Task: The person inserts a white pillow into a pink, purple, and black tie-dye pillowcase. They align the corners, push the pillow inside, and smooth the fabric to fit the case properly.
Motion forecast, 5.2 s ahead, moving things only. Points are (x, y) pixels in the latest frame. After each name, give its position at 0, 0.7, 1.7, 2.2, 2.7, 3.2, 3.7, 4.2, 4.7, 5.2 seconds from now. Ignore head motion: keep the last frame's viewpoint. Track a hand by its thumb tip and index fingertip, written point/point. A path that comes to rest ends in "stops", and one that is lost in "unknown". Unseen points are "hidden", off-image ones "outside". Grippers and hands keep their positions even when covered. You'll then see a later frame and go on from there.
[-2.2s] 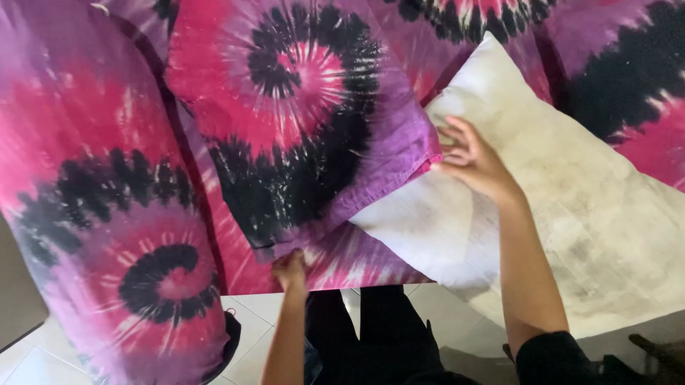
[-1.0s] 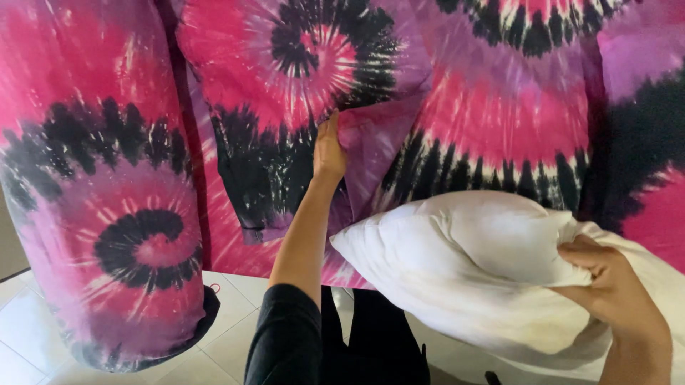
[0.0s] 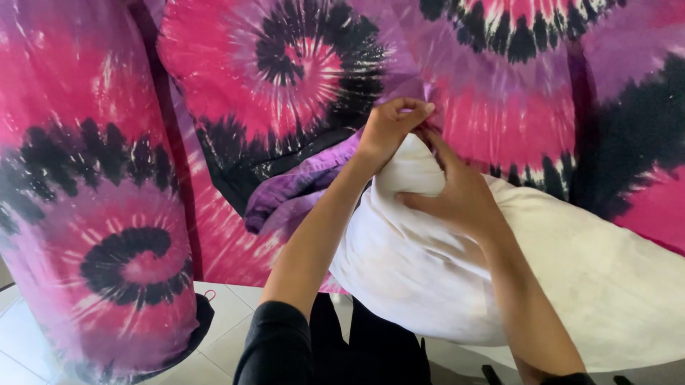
white pillow: (503, 273) (482, 269) (514, 263) (496, 232) (461, 235) (435, 246) (392, 242) (400, 222) (372, 215) (385, 203)
tie-dye pillowcase: (289, 102) (286, 105) (308, 113) (308, 106) (309, 119) (306, 130) (277, 130) (305, 140) (252, 112) (247, 118)
left hand: (428, 110)/(426, 107) (403, 153)/(408, 136) (406, 157)/(415, 154) (306, 199)/(303, 186) (272, 224)/(273, 222) (285, 231)/(287, 237) (273, 226)/(265, 230) (308, 252)/(307, 248) (250, 196)/(237, 201) (250, 202)/(255, 208)
right hand: (395, 206)/(421, 135) (412, 201)/(420, 162) (430, 136)/(465, 145) (373, 250)/(364, 222) (381, 229)/(389, 224) (374, 209)/(380, 207) (302, 261)/(311, 211) (347, 235)/(362, 219) (313, 250)/(329, 184) (444, 333)/(444, 343)

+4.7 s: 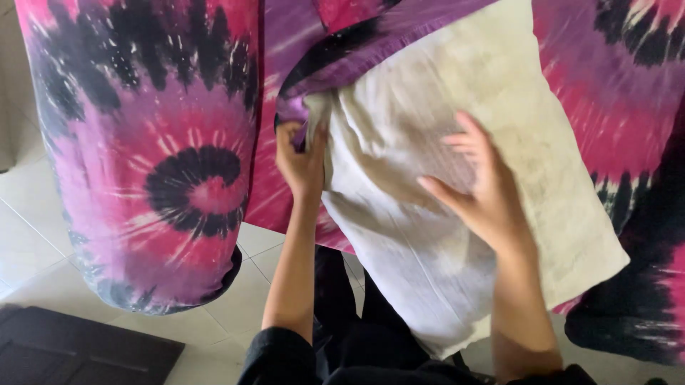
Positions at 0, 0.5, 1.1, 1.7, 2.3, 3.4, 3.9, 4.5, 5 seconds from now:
white pillow: (460, 171) (464, 167) (411, 183) (385, 204) (395, 203) (365, 187) (390, 181) (391, 207) (400, 202)
tie-dye pillowcase: (359, 37) (353, 41) (405, 25) (402, 61) (412, 63) (399, 61) (437, 58) (427, 76) (424, 79)
left hand: (324, 130)/(308, 133) (325, 135)/(330, 143) (350, 118)/(336, 142) (348, 114)/(335, 134) (330, 118)/(318, 126) (494, 162)/(492, 179) (492, 141)/(514, 116) (435, 165)/(430, 172) (326, 135)/(326, 129)
right hand: (417, 186)/(456, 119) (472, 309)/(469, 319) (424, 120)/(443, 66) (438, 153)/(445, 152) (480, 167)/(506, 162) (456, 181)/(463, 170) (519, 141)/(498, 138) (480, 171)/(486, 157) (465, 204)/(489, 177)

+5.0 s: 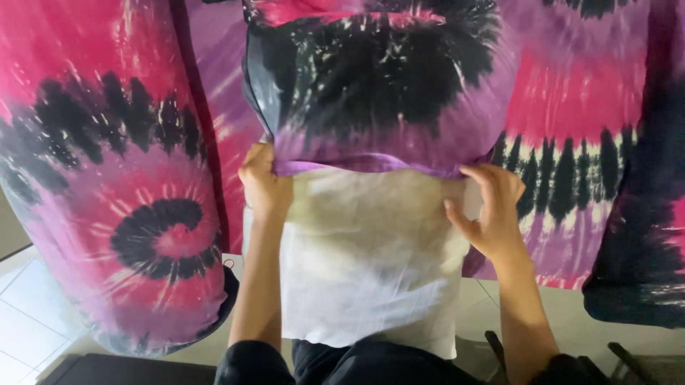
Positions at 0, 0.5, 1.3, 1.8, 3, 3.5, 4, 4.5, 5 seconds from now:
white pillow: (369, 209) (346, 249) (347, 235) (357, 225) (352, 218) (280, 191) (275, 203) (337, 266) (422, 172)
tie-dye pillowcase: (375, 75) (393, 100) (386, 95) (399, 90) (372, 28) (175, 1) (183, 26) (277, 91) (426, 4)
left hand: (283, 150)/(282, 144) (275, 154)/(261, 122) (289, 109)/(302, 104) (299, 150)/(293, 148) (295, 173)/(284, 119) (234, 146)/(176, 118) (219, 161)/(200, 158) (304, 269)/(276, 274) (520, 189)/(521, 165)
right hand: (441, 200)/(460, 170) (371, 241)/(371, 240) (318, 113)/(335, 74) (349, 182)/(341, 180) (370, 274)/(382, 290) (272, 228)/(262, 232) (266, 131)/(267, 127) (368, 174)/(374, 143) (521, 137)/(531, 111)

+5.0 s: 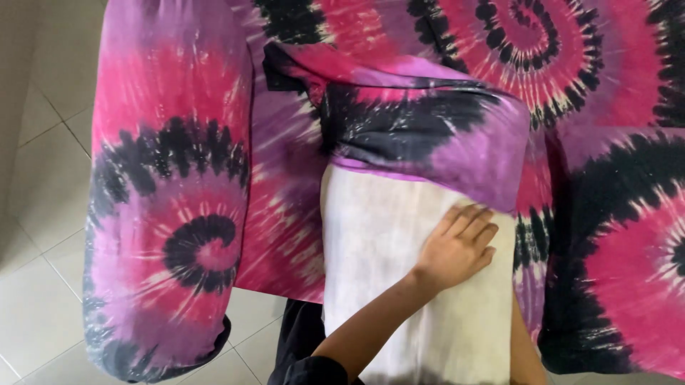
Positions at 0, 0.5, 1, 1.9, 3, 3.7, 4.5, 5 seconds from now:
white pillow: (417, 230) (423, 238) (424, 289) (406, 294) (352, 247) (298, 292) (333, 294) (381, 322)
tie-dye pillowcase: (423, 123) (411, 128) (415, 158) (411, 157) (360, 119) (276, 148) (333, 166) (389, 169)
left hand: (489, 241)/(488, 224) (342, 188)/(320, 186) (341, 180)/(346, 179) (357, 242)/(350, 224) (352, 234)/(279, 168) (234, 221)/(190, 203) (300, 256)/(287, 247) (410, 272)/(407, 271)
right hand: (484, 211)/(488, 195) (433, 202)/(435, 175) (364, 266)/(380, 272) (398, 273)/(403, 269) (294, 328)/(296, 320) (318, 241)/(314, 234) (374, 281)/(375, 281) (429, 292)/(419, 282)

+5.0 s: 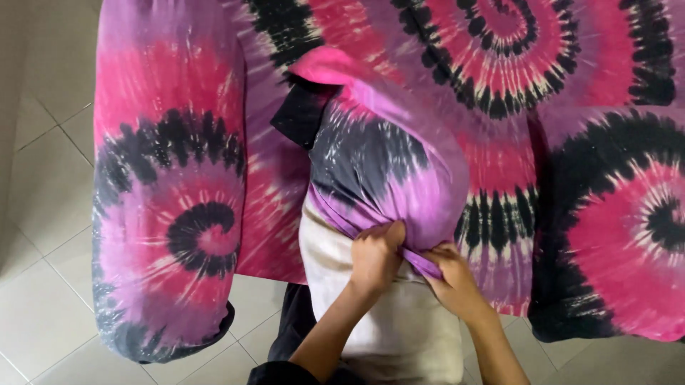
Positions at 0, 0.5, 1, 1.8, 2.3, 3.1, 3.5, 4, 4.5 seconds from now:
white pillow: (385, 289) (420, 250) (425, 234) (439, 245) (432, 246) (431, 244) (435, 254) (432, 256) (416, 254)
tie-dye pillowcase: (385, 155) (428, 143) (431, 139) (442, 147) (446, 152) (441, 153) (453, 163) (444, 169) (445, 169)
left hand: (408, 242)/(405, 240) (421, 226)/(424, 205) (379, 178)/(345, 164) (413, 209)/(412, 191) (397, 172)/(393, 178) (386, 183)/(380, 194) (437, 203)/(441, 180) (420, 225)/(410, 227) (481, 216)/(494, 201)
right hand: (427, 263)/(418, 254) (470, 226)/(465, 213) (421, 184)/(421, 164) (428, 143)/(428, 142) (436, 180)/(440, 168) (457, 156)/(451, 141) (467, 202)/(469, 196) (490, 204)/(487, 176) (488, 244)/(488, 238)

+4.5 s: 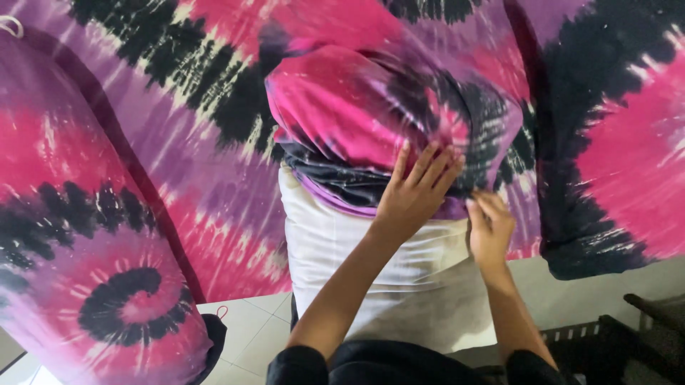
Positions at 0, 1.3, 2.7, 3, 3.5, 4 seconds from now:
white pillow: (380, 241) (381, 232) (302, 301) (305, 367) (346, 315) (379, 215)
tie-dye pillowcase: (391, 123) (392, 108) (237, 143) (224, 188) (223, 176) (356, 88)
left hand: (444, 180)/(456, 158) (435, 183)/(442, 167) (280, 319)/(235, 275) (230, 285)/(218, 298) (325, 312)/(292, 297) (390, 272)/(380, 232)
right hand: (468, 199)/(466, 192) (501, 155)/(494, 166) (315, 224)/(318, 215) (325, 375)/(322, 353) (372, 261)/(382, 258) (479, 224)/(479, 189)

